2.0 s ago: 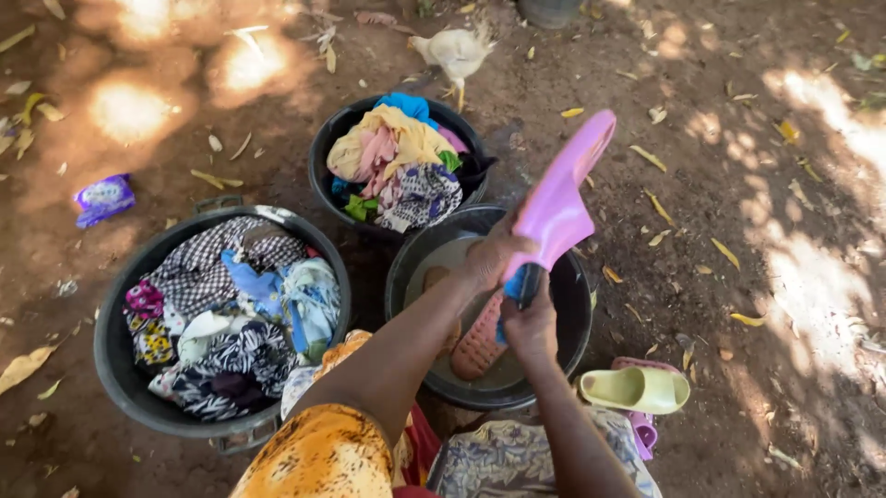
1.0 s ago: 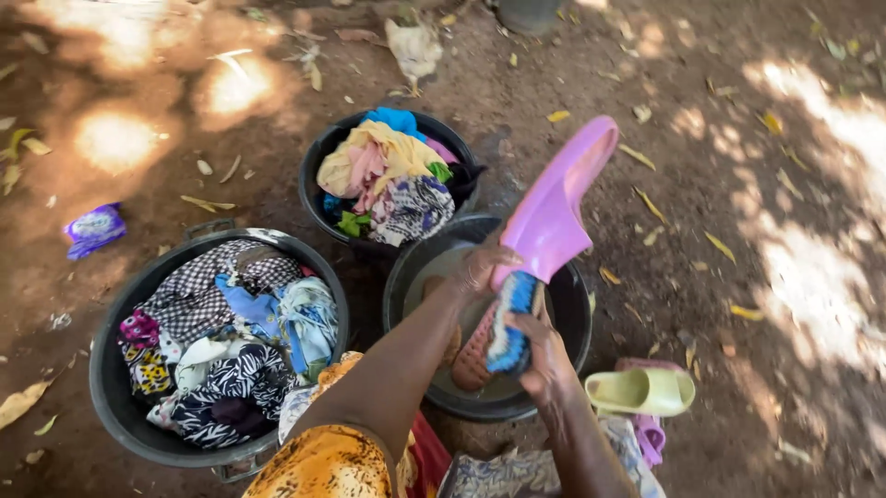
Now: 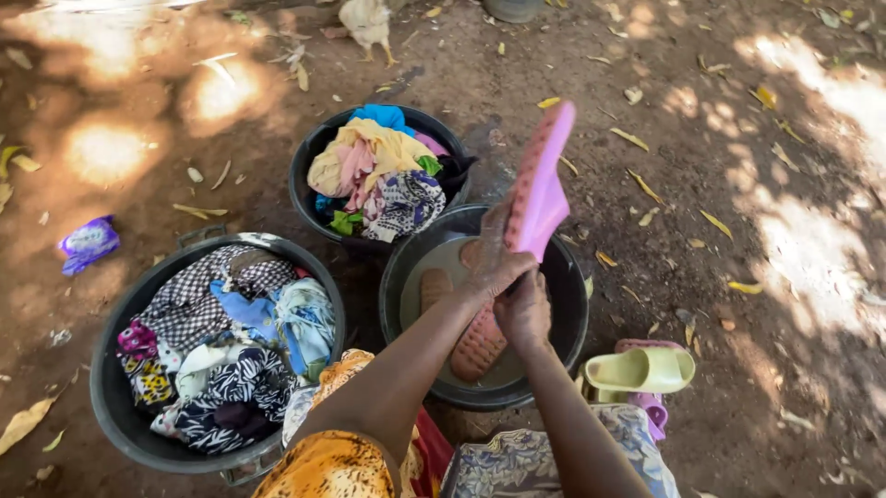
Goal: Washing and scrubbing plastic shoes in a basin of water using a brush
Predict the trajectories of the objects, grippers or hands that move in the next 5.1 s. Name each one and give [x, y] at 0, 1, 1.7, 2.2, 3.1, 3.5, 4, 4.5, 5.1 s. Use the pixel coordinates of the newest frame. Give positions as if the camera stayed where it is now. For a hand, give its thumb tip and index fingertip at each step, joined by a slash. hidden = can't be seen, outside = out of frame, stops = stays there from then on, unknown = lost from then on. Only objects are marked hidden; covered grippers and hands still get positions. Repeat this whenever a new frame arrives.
lilac-pink slide sandal: [540, 187] [484, 160] [467, 142] [477, 161] [514, 172] [520, 183] [545, 183] [541, 177] [498, 198]
blue-bristled scrub brush: [509, 305] [506, 332] [548, 292] [493, 282] [499, 293] [508, 283] [521, 289] [518, 294] [497, 288]
left hand: [543, 251]/[514, 192] [465, 201]/[475, 188] [441, 186]/[458, 163] [417, 183]/[452, 174] [485, 226]/[490, 206] [515, 241]/[494, 182] [530, 251]/[512, 180] [511, 239]/[514, 214] [498, 215]/[487, 188]
right hand: [502, 296]/[519, 277] [491, 360]/[498, 305] [555, 300]/[556, 262] [505, 327]/[503, 274] [492, 293]/[507, 260] [497, 290]/[522, 258] [508, 296]/[529, 261] [506, 287]/[524, 262] [488, 299]/[511, 260]

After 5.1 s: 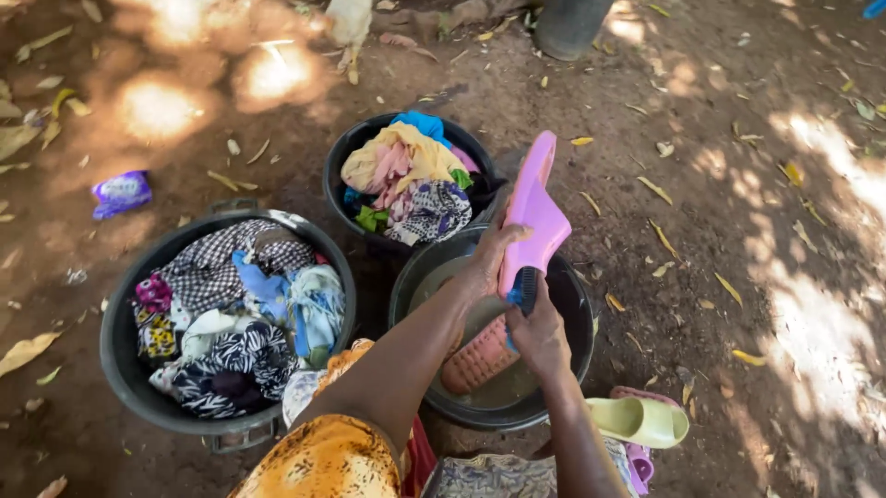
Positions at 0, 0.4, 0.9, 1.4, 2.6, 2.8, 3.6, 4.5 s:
lilac-pink slide sandal: [532, 214] [539, 226] [466, 193] [501, 204] [571, 254] [557, 248] [549, 365] [497, 346]
blue-bristled scrub brush: [522, 300] [529, 311] [523, 299] [518, 249] [619, 210] [602, 234] hidden [515, 321]
left hand: [531, 230]/[521, 204] [536, 234]/[528, 209] [465, 187]/[455, 175] [512, 215]/[494, 201] [578, 242]/[575, 228] [535, 248]/[537, 241] [542, 345]/[544, 361] [502, 335]/[490, 331]
right hand: [512, 310]/[538, 275] [520, 319]/[542, 283] [513, 327]/[543, 285] [507, 275]/[534, 243] [596, 238]/[635, 209] [591, 269]/[629, 227] [591, 389]/[605, 396] [518, 343]/[520, 320]

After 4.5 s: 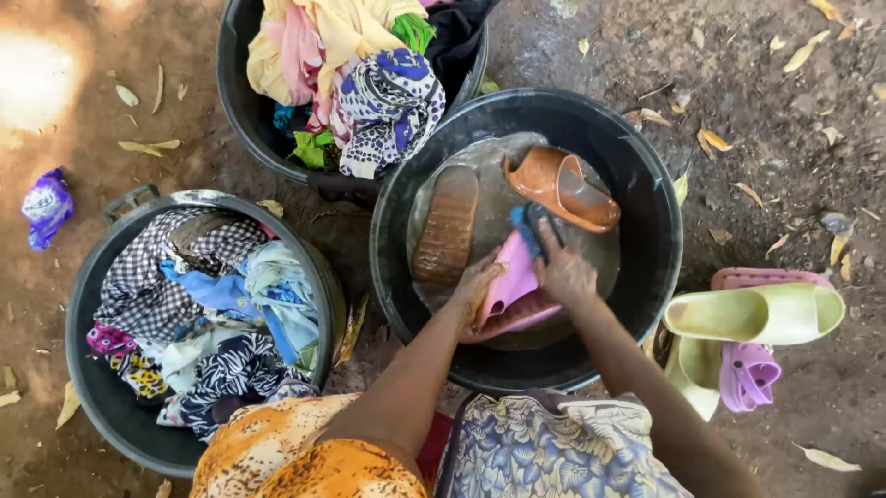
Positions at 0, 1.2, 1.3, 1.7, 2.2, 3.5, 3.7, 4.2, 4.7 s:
lilac-pink slide sandal: [509, 274] [490, 266] [500, 261] [511, 236] [501, 263] [475, 273] [477, 251] [515, 224] [553, 252]
blue-bristled scrub brush: [534, 230] [559, 223] [565, 229] [552, 260] [545, 221] [516, 277] [540, 299] [534, 265] [563, 267]
left hand: [511, 264]/[502, 248] [472, 268]/[480, 260] [473, 265]/[481, 263] [490, 256]/[487, 241] [479, 261]/[483, 272] [472, 273]/[460, 242] [454, 215]/[467, 203] [473, 227]/[508, 234] [533, 270]/[554, 261]
right hand: [540, 263]/[543, 224] [557, 251]/[573, 213] [562, 246]/[582, 216] [542, 271]/[565, 240] [542, 251]/[556, 212] [522, 297]/[512, 264] [533, 299]/[525, 271] [551, 259]/[531, 267] [557, 294]/[574, 264]

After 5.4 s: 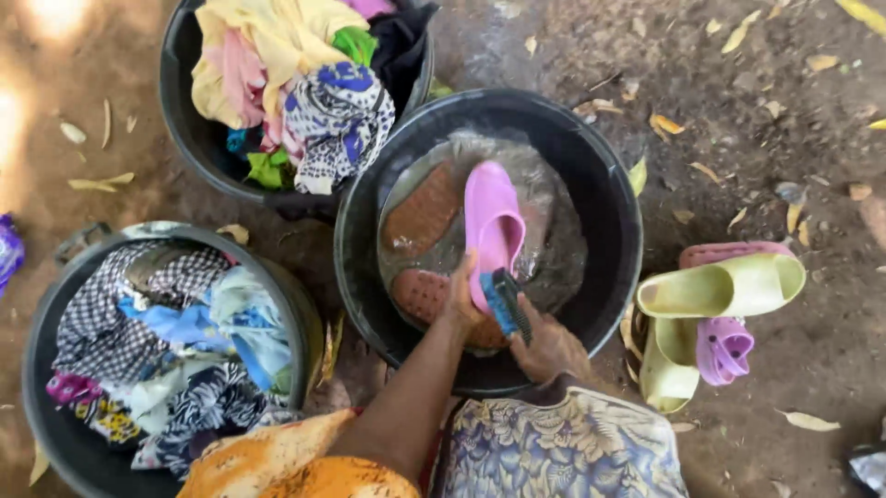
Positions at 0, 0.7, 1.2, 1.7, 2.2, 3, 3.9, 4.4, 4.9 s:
lilac-pink slide sandal: [493, 232] [450, 217] [472, 236] [466, 229] [469, 241] [471, 235] [484, 233] [770, 328] [749, 331]
blue-bristled scrub brush: [505, 304] [468, 295] [543, 268] [537, 279] [503, 260] [471, 263] [516, 243] [805, 365] [769, 372]
left hand: [490, 251]/[490, 245] [427, 246]/[444, 242] [446, 271]/[431, 257] [474, 255]/[464, 250] [456, 262]/[450, 247] [453, 262]/[447, 258] [491, 238]/[492, 226] [685, 353]/[696, 304] [587, 294]/[596, 280]
right hand: [515, 341]/[523, 302] [481, 332]/[480, 281] [536, 292]/[556, 266] [535, 294]/[547, 263] [509, 302]/[515, 249] [493, 283]/[497, 245] [525, 272]/[548, 225] [731, 360]/[829, 370] [724, 342]/[780, 380]

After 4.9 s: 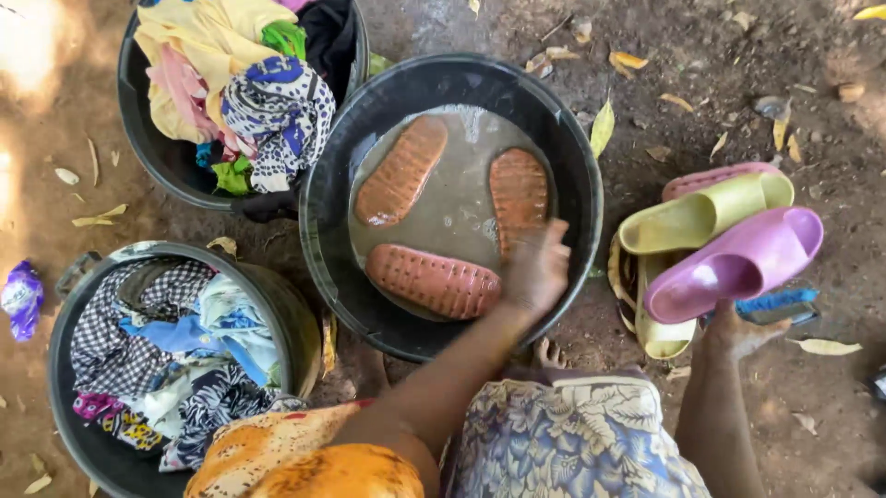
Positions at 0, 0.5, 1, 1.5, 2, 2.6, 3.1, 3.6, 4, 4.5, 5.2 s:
blue-bristled scrub brush: [773, 306] [778, 256] [544, 198] [489, 214] [487, 181] [495, 167] [498, 181] [496, 184] [458, 203] [443, 222] [475, 286]
pink slide sandal with reddish sole: [433, 281] [429, 269] [436, 259] [455, 261] [468, 253] [458, 275] [454, 207] [435, 230] [450, 243] [410, 211] [484, 204]
left hand: [550, 246]/[557, 231] [441, 243]/[397, 257] [414, 251]/[427, 236] [456, 256]/[477, 251] [452, 235]/[464, 232] [475, 270]/[468, 201] [492, 254]/[457, 162] [429, 224]/[421, 203] [443, 238]/[443, 219] [436, 222]/[415, 187] [454, 217]/[467, 221]
right hand: [720, 279]/[787, 313] [769, 245]/[816, 258] [528, 267]/[550, 207] [478, 228]/[492, 171] [483, 219]/[485, 168] [485, 200]/[494, 147] [487, 176]/[524, 128] [491, 215]/[501, 175] [460, 233]/[467, 186] [437, 225]/[453, 173] [480, 303]/[482, 256]

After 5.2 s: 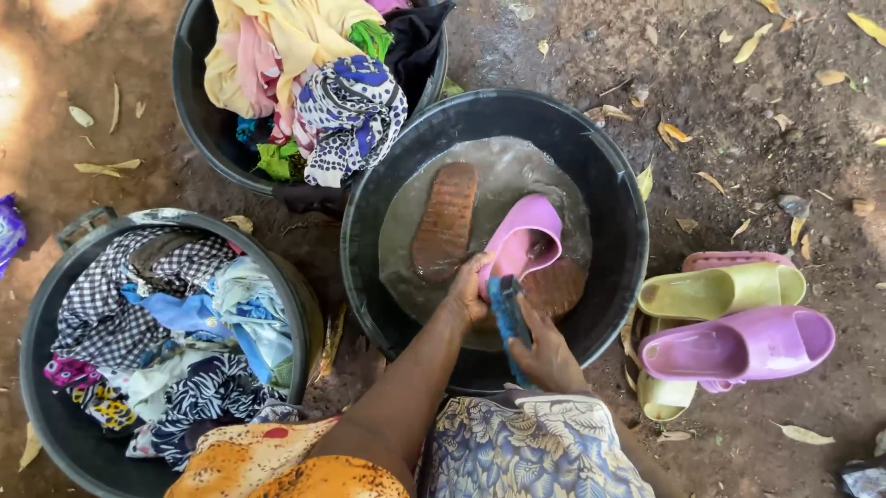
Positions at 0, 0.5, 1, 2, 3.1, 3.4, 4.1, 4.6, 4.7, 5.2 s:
blue-bristled scrub brush: [509, 322] [522, 288] [511, 287] [491, 276] [489, 242] [502, 273] [501, 303] [522, 263] [523, 262] [494, 276]
pink slide sandal with reddish sole: [521, 245] [517, 245] [512, 255] [489, 233] [492, 236] [496, 219] [492, 215] [512, 220] [504, 232] [501, 210]
left hand: [487, 251]/[497, 257] [505, 262]/[502, 259] [494, 267]/[500, 266] [471, 244]/[490, 253] [455, 233]/[486, 243] [465, 239]/[492, 247] [472, 236]/[483, 239] [485, 242]/[489, 242] [482, 238]/[488, 237] [469, 233]/[481, 239]
right hand: [511, 339]/[521, 295] [514, 287]/[529, 260] [506, 252]/[520, 243] [494, 303]/[507, 272] [492, 275]/[500, 236] [509, 314]/[511, 271] [518, 331]/[519, 287] [527, 309]/[530, 262] [524, 301]/[530, 253] [507, 317]/[512, 272]

